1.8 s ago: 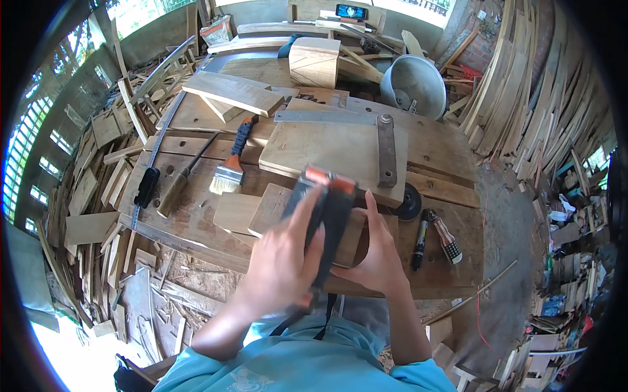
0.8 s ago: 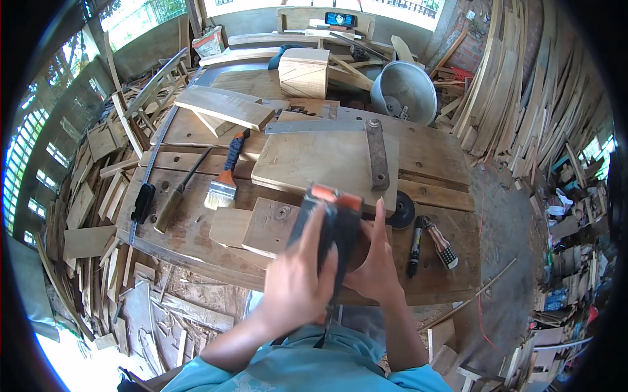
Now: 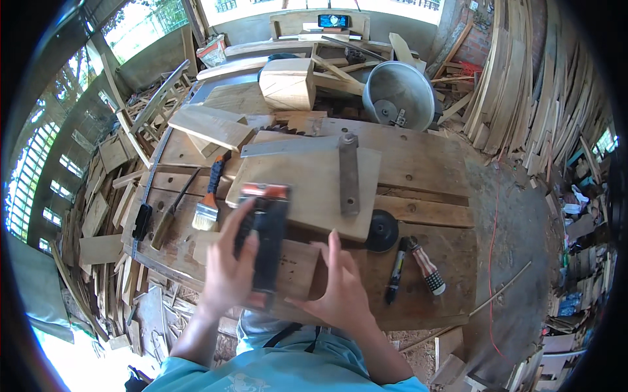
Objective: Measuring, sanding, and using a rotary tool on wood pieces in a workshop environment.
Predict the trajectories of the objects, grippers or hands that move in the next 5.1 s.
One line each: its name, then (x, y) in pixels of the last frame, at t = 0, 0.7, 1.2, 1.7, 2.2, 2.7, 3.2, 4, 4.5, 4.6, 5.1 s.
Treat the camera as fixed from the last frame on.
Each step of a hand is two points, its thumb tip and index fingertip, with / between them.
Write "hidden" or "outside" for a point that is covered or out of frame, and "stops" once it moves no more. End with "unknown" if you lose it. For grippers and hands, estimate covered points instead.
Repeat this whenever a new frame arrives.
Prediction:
black and orange hand sander: (258, 243) (235, 255) (210, 253) (194, 251) (206, 253) stops
thick wooden block with small holes: (286, 267) (284, 264) (286, 265) (285, 259) (300, 260) (264, 249) (245, 265) (229, 244) (250, 260) (252, 261) (255, 263)
left hand: (252, 238)/(250, 203) (236, 254)/(235, 216) (224, 262)/(218, 223) (192, 247)/(183, 220) (210, 253)/(198, 224) (244, 300)/(210, 217) (262, 300)/(249, 228) (253, 296)/(237, 225) (265, 317)/(254, 236) (267, 318)/(257, 238) (268, 320)/(262, 242)
right hand: (291, 297)/(340, 229) (300, 296)/(344, 227) (302, 298)/(345, 226) (307, 298)/(322, 247) (309, 295)/(369, 224) (253, 284)/(279, 202) (241, 314)/(248, 234) (259, 283)/(259, 246) (282, 271)/(284, 272) (283, 272)/(286, 273) (287, 276)/(288, 275)

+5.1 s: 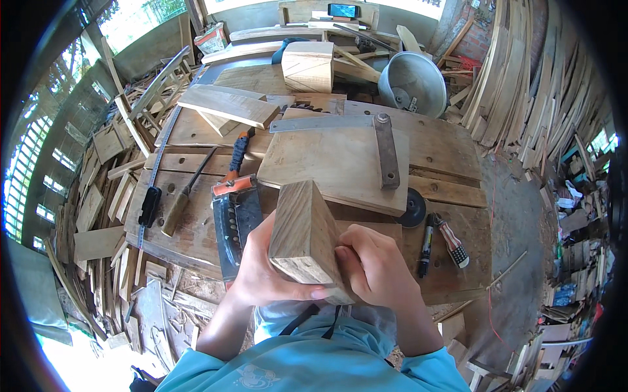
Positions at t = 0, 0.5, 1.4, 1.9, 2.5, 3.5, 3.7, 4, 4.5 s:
thick wooden block with small holes: (307, 237) (309, 237) (309, 246) (309, 245) (312, 244) (309, 233) (354, 213) (470, 165) (333, 206)
right hand: (340, 250)/(343, 248) (341, 248)/(343, 249) (348, 254)/(354, 253) (343, 258)/(350, 256) (336, 259)/(345, 256) (318, 306)/(338, 215) (355, 283)/(389, 202) (463, 187)/(488, 159) (369, 251)/(350, 182)

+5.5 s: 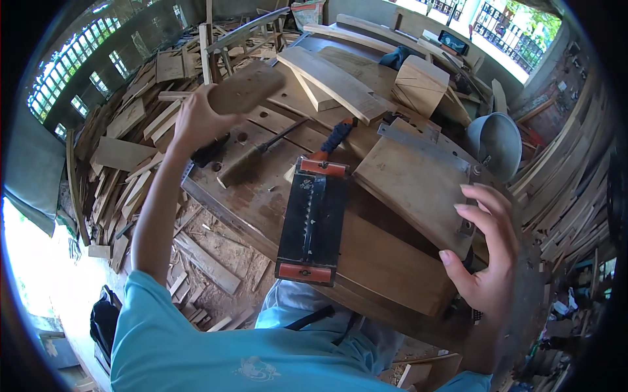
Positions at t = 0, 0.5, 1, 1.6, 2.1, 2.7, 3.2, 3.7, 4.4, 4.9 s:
thick wooden block with small holes: (245, 88) (210, 102) (225, 101) (220, 106) stops
measuring tape strip: (188, 169) (188, 169) (188, 169) (258, 100) (258, 101) (259, 102) (252, 105) (236, 126) (182, 112) (177, 109)
metal try square: (465, 174) (465, 174) (465, 174) (465, 174) (465, 174) (465, 174) (465, 174) (474, 175) (333, 109) (257, 111)
left hand: (244, 119)/(217, 87) (211, 120)/(188, 108) (224, 115)/(206, 102) (225, 141)/(216, 141) (224, 141)/(216, 144) (242, 130)/(226, 134) (232, 128)/(223, 137) (204, 164)/(204, 176) (170, 192)/(177, 203) (179, 199)/(183, 209)
right hand: (448, 252)/(462, 211) (491, 257)/(500, 235) (473, 255)/(480, 236) (472, 268)/(481, 252) (473, 274)/(482, 259) (468, 269)/(474, 255) (465, 225)/(474, 212) (465, 206)/(480, 190) (371, 138)/(375, 114) (276, 121)/(277, 108)

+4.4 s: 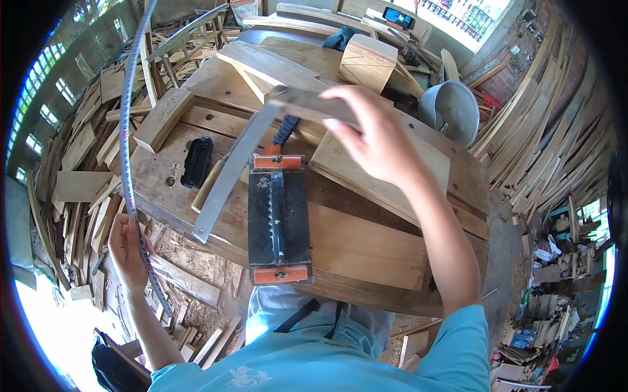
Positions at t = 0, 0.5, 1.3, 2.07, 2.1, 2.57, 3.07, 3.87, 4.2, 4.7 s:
measuring tape strip: (125, 132) (116, 125) (228, 90) (445, 169) (444, 168) (453, 183) (456, 186) (459, 185) (461, 183) (470, 172)
metal try square: (280, 100) (202, 116) (222, 123) stops
left hand: (130, 220)/(139, 229) (140, 224)/(146, 234) (179, 202)/(176, 210) (336, 100)/(329, 102) (331, 99)/(324, 100) (330, 131)/(326, 118) (339, 134)/(320, 113) (341, 137)/(323, 115) (340, 139)/(325, 114) (336, 133)/(319, 111)
right hand: (325, 124)/(325, 98) (223, 122)/(222, 108) (283, 142)/(274, 113) (493, 192)/(479, 188) (492, 193)/(478, 190) (476, 191)/(463, 192) (476, 190)/(460, 192) (473, 178)/(463, 178) (471, 174)/(465, 176) (494, 174)/(481, 173)

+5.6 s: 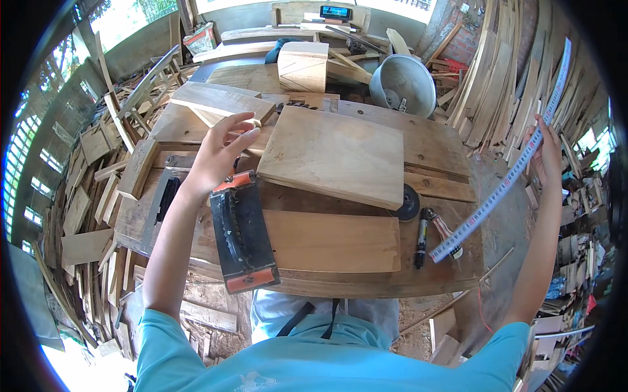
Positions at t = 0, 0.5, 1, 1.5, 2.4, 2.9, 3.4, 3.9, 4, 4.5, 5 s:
measuring tape strip: (522, 162) (467, 153) (400, 176) (407, 178) (409, 151) (411, 152) (413, 151) (411, 149) (412, 150) (413, 149) (408, 146)
left hand: (255, 132)/(252, 117) (262, 123)/(262, 110) (266, 115)/(268, 103) (277, 117)/(280, 111) (276, 135)/(274, 122) (297, 142)/(277, 120) (300, 144)/(274, 120) (299, 144)/(274, 120) (299, 146)/(275, 121) stops
right hand: (541, 118)/(532, 114) (483, 182)/(475, 191) (453, 218)/(454, 223) (461, 209)/(461, 211) (469, 155)/(474, 154) (432, 167)/(418, 177) (421, 150)/(412, 155) (413, 148)/(407, 154) (413, 148)/(407, 155) (412, 146)/(411, 154) (411, 142)/(413, 151)

